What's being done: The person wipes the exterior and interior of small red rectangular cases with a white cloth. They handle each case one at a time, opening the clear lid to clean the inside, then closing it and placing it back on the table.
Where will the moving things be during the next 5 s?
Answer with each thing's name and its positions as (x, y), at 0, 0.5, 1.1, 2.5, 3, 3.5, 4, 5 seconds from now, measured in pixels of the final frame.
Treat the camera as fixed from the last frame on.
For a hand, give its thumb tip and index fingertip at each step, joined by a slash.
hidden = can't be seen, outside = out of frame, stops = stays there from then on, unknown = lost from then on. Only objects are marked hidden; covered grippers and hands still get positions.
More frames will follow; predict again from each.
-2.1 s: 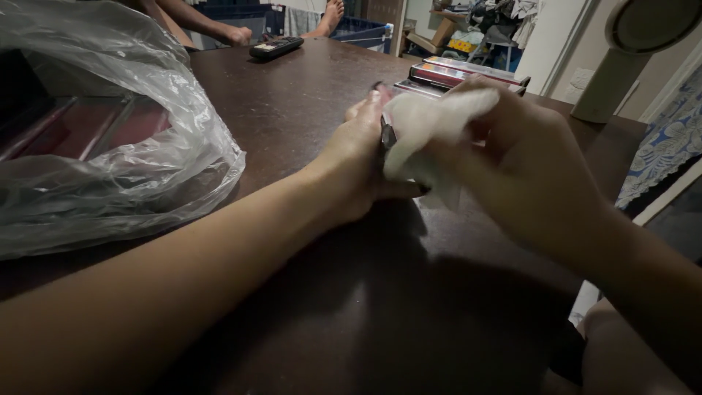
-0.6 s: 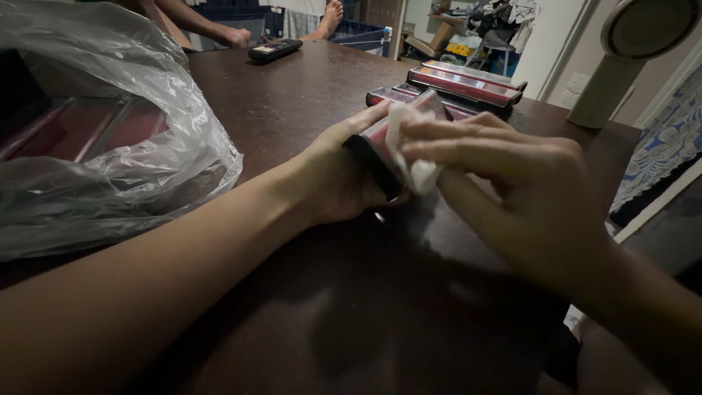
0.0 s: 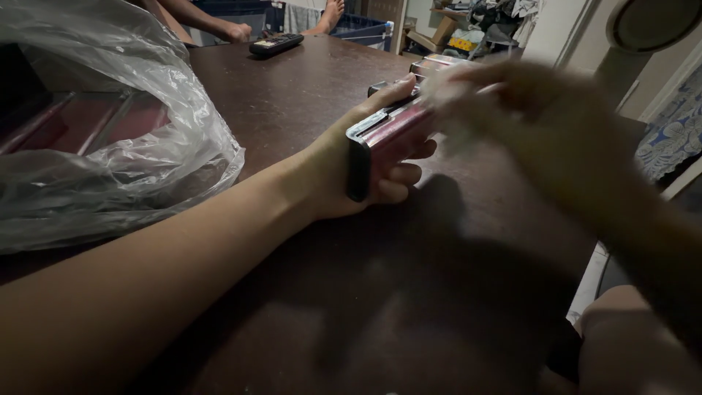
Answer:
white cloth: (448, 101) (432, 99) (447, 109) (445, 131) (403, 150) (499, 130) (500, 124) (457, 112)
red case with clear lid: (393, 137) (392, 140) (392, 138) (401, 126) (394, 125) (404, 122) (401, 100) (379, 84)
left hand: (413, 75)/(431, 130) (400, 90)/(426, 136) (400, 110)/(419, 126) (401, 101)/(430, 117) (387, 94)/(442, 122) (384, 88)/(424, 100) (385, 78)/(404, 93) (338, 67)/(310, 85)
right hand: (459, 106)/(450, 92) (445, 109)/(436, 87) (448, 111)/(442, 94) (463, 140)/(459, 123) (428, 176)/(412, 149) (508, 109)/(483, 119) (458, 144)/(488, 118) (425, 106)/(453, 78)

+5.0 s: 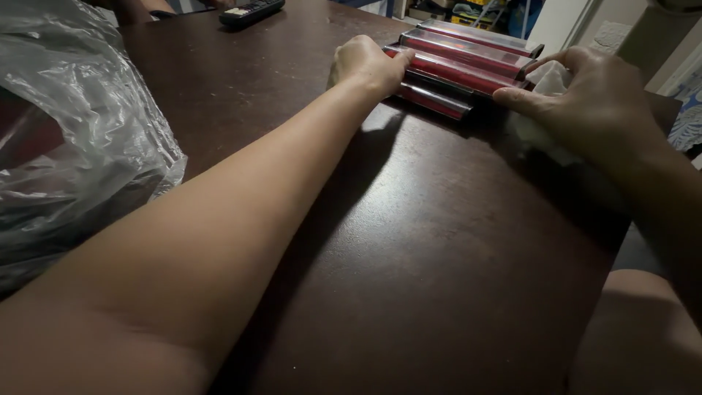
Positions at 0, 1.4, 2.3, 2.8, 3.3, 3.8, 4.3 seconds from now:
white cloth: (543, 108) (301, 116) (271, 144) (258, 160) (260, 145) (261, 95) (283, 52)
red case with clear lid: (458, 72) (496, 76) stops
red case with clear lid: (227, 98) (227, 98) (197, 118) (171, 129) (135, 138) outside (285, 180)
left hand: (413, 54)/(381, 71) (225, 77)/(220, 78) (218, 160)/(160, 143) (211, 161)/(138, 160) (141, 132)/(64, 121) outside (246, 90)/(296, 103)
right hand: (505, 99)/(543, 69) (254, 81)/(255, 75) (217, 135)/(249, 114) (194, 129)/(224, 127) (202, 100)/(211, 125) (194, 40)/(210, 47) (294, 58)/(297, 6)

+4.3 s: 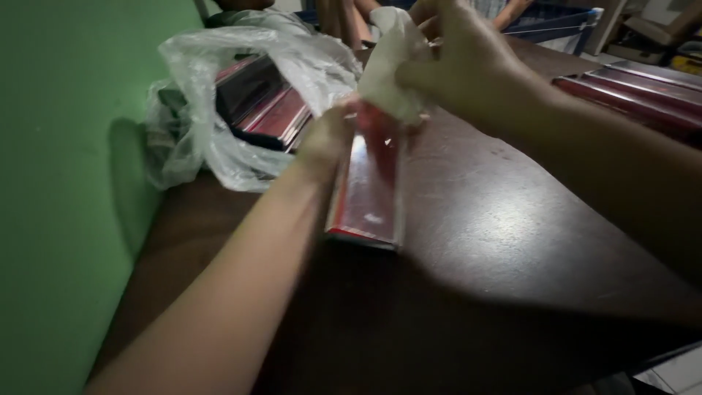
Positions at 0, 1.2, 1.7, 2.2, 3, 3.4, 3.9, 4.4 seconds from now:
white cloth: (391, 64) (638, 109) (640, 130) (629, 134) (653, 154) (618, 165) (651, 159) (649, 145)
red case with clear lid: (371, 173) (550, 157) (566, 179) (572, 179) (580, 167) (586, 165) (600, 162) (613, 195)
left hand: (350, 94)/(389, 108) (607, 109)/(636, 134) (616, 122)/(642, 152) (607, 129)/(645, 156) (588, 126)/(626, 149) (592, 128)/(624, 149) (623, 117)/(639, 143) (613, 136)/(619, 147)
right hand: (399, 69)/(408, 26) (627, 119)/(629, 103) (631, 148)/(620, 135) (637, 155)/(620, 135) (652, 140)/(634, 117) (614, 171)/(597, 156) (692, 174)/(677, 152) (633, 165)/(623, 151)

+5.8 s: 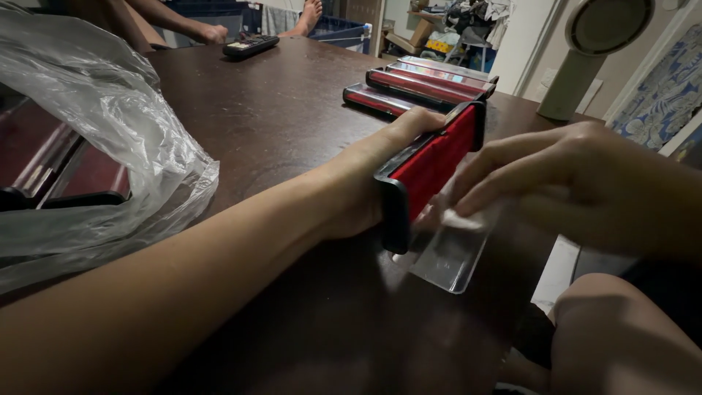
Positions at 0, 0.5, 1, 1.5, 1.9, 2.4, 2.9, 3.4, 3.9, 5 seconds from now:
white cloth: (463, 217) (446, 223) (449, 205) (426, 190) (393, 214) (428, 184) (412, 185) (415, 193) (410, 199) (456, 154)
red case with clear lid: (432, 170) (431, 172) (423, 165) (400, 157) (391, 151) stops
left hand: (433, 116)/(442, 161) (438, 118)/(445, 155) (423, 115)/(434, 161) (401, 102)/(428, 147) (389, 99)/(424, 140) (400, 102)/(430, 149) (396, 92)/(433, 132) (400, 100)/(424, 146) (401, 96)/(427, 139) (395, 96)/(430, 140)
right hand: (519, 198)/(481, 215) (484, 218)/(457, 228) (502, 197)/(474, 202) (467, 187)/(443, 183) (444, 238)/(415, 220) (443, 186)/(450, 172) (450, 170)/(436, 190) (454, 190)/(436, 203) (451, 191)/(435, 204) (482, 134)/(467, 158)

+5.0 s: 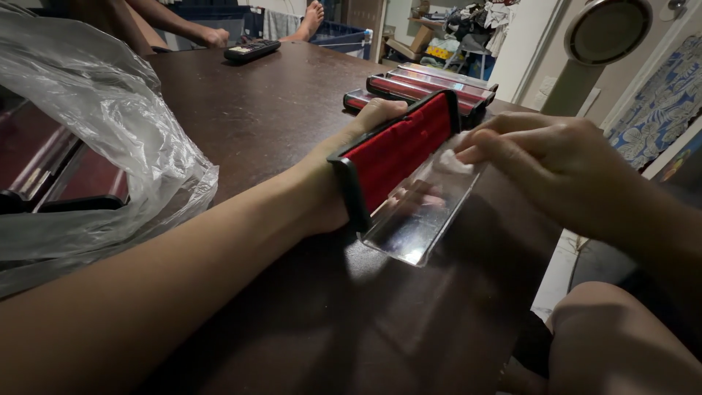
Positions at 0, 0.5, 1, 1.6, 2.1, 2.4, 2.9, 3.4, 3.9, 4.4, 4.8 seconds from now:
white cloth: (456, 160) (437, 177) (474, 112) (448, 131) (427, 131) (382, 174) (440, 138) (438, 138) (389, 171) (424, 118) (519, 69)
red case with clear lid: (397, 157) (397, 157) (390, 150) (392, 155) (388, 160) (361, 172) (394, 164) (393, 157) (376, 162) (395, 170) (407, 164)
left hand: (397, 103)/(431, 146) (399, 100)/(432, 144) (391, 104)/(436, 136) (397, 106)/(438, 137) (404, 110)/(436, 139) (403, 108)/(433, 139) (397, 115)/(426, 139) (400, 111)/(425, 136) (389, 111)/(415, 138) (401, 108)/(422, 147) (418, 122)/(422, 169)
right hand: (483, 141)/(467, 164) (465, 157)/(453, 179) (507, 112)/(507, 109) (438, 139)/(445, 117) (429, 138)/(426, 130) (392, 177)/(380, 170) (448, 143)/(443, 127) (444, 147)/(442, 131) (406, 205)/(393, 187) (437, 135)/(439, 124) (540, 72)/(538, 51)

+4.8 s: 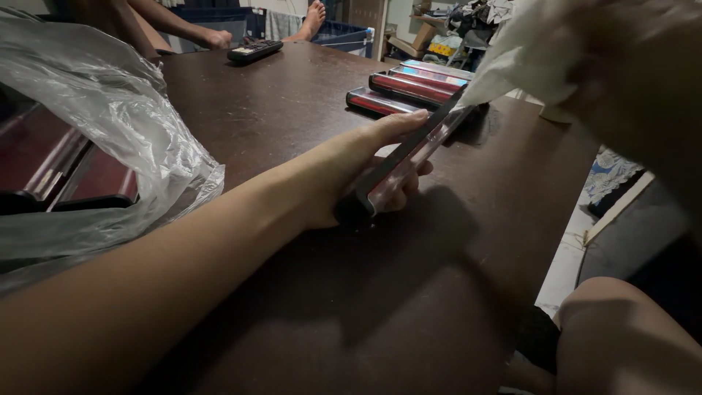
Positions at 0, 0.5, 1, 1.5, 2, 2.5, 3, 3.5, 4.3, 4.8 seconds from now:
white cloth: (521, 57) (573, 48) (427, 127) (389, 176) (373, 180) (392, 136) (389, 154) (410, 113) (450, 105) (388, 170)
red case with clear lid: (408, 156) (408, 160) (398, 193) (401, 144) (408, 142) (399, 159) (390, 160) (395, 162) (406, 164) (391, 158)
left hand: (418, 113)/(423, 161) (426, 129)/(417, 169) (438, 144)/(432, 161) (384, 118)/(413, 146) (395, 118)/(423, 142) (386, 116)/(412, 129) (391, 121)/(421, 139) (394, 121)/(422, 135) (406, 129)/(439, 150) (395, 122)/(419, 143)
right hand: (542, 59)/(540, 39) (555, 57)/(564, 27) (447, 149)/(432, 127) (445, 197)/(415, 200) (403, 204)/(404, 193) (432, 184)/(426, 147) (409, 168)/(408, 156) (424, 164)/(420, 115) (462, 113)/(458, 102) (410, 178)/(394, 171)

